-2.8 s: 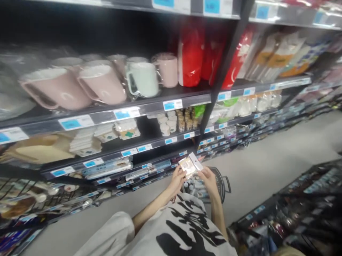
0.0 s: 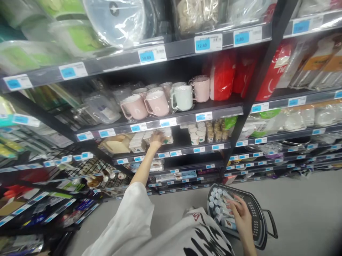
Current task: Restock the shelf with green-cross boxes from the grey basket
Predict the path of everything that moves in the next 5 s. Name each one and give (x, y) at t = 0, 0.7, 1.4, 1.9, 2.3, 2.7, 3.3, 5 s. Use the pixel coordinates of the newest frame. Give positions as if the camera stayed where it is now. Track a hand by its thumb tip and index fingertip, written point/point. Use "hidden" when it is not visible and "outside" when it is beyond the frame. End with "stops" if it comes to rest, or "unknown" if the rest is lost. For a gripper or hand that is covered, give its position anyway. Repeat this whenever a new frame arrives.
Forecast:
left hand: (163, 138)/(163, 134) (167, 140)/(170, 134) (167, 140)/(171, 136) (166, 141)/(172, 137) (165, 142)/(172, 137) (163, 142)/(170, 136) (166, 145)/(168, 141) (182, 214)/(184, 212)
right hand: (230, 201)/(232, 196) (236, 203)/(236, 200) (241, 204)/(240, 202) (240, 205)/(239, 203) (237, 204)/(237, 203) (236, 203)/(235, 203) (233, 202)/(233, 202) (230, 210)/(230, 210)

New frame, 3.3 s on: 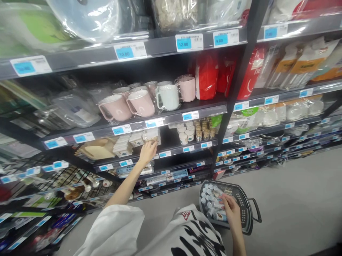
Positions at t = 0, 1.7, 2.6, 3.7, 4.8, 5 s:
left hand: (155, 146)/(157, 142) (175, 214)/(177, 211) (188, 230)/(187, 213) (188, 225)/(187, 211) (185, 225)/(185, 219) unknown
right hand: (222, 196)/(222, 195) (221, 203)/(220, 204) (205, 198)/(206, 203) (199, 201)/(202, 202) unknown

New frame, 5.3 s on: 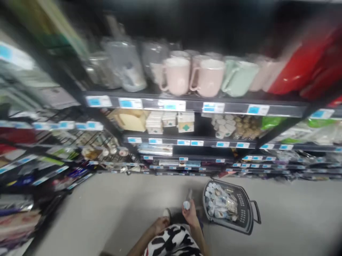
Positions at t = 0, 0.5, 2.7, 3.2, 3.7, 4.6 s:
blue and white cling film roll: hidden (133, 206) (138, 211) (154, 208) (185, 223) (203, 147)

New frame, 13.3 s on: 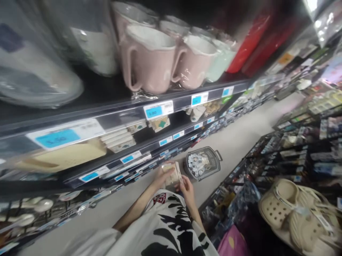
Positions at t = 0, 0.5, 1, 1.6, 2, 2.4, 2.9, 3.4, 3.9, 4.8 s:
small box with a green cross: (172, 174) (187, 182) (185, 181) (179, 180) (181, 179) (171, 128) (165, 123) (164, 124) (164, 123) (162, 119)
left hand: (174, 169)/(174, 164) (175, 180)/(185, 177) (183, 180)/(185, 180) (180, 176)/(179, 174) (183, 175)/(186, 176) (171, 127)/(173, 126) (164, 119)/(165, 116) (162, 127)/(162, 123) (162, 125)/(151, 119) (160, 123)/(147, 115)
right hand: (181, 183)/(179, 178) (192, 181)/(187, 183) unknown

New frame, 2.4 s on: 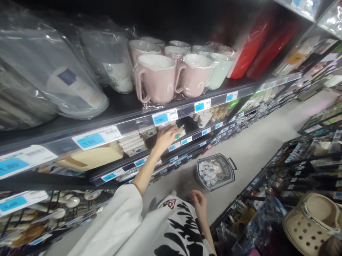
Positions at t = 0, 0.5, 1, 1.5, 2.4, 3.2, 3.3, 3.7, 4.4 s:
small box with a green cross: (177, 134) (172, 129) (171, 131) (171, 129) (170, 125) stops
left hand: (177, 133)/(179, 132) (171, 126)/(172, 122) (169, 133)/(169, 129) (169, 131)/(159, 126) (168, 130)/(156, 122) (166, 130)/(154, 121) (166, 130)/(154, 121) (166, 133)/(154, 121) (165, 134)/(154, 123)
right hand: (193, 193)/(191, 193) (191, 190)/(190, 190) (191, 167)/(189, 167) (183, 136)/(185, 126) (169, 128)/(169, 121) stops

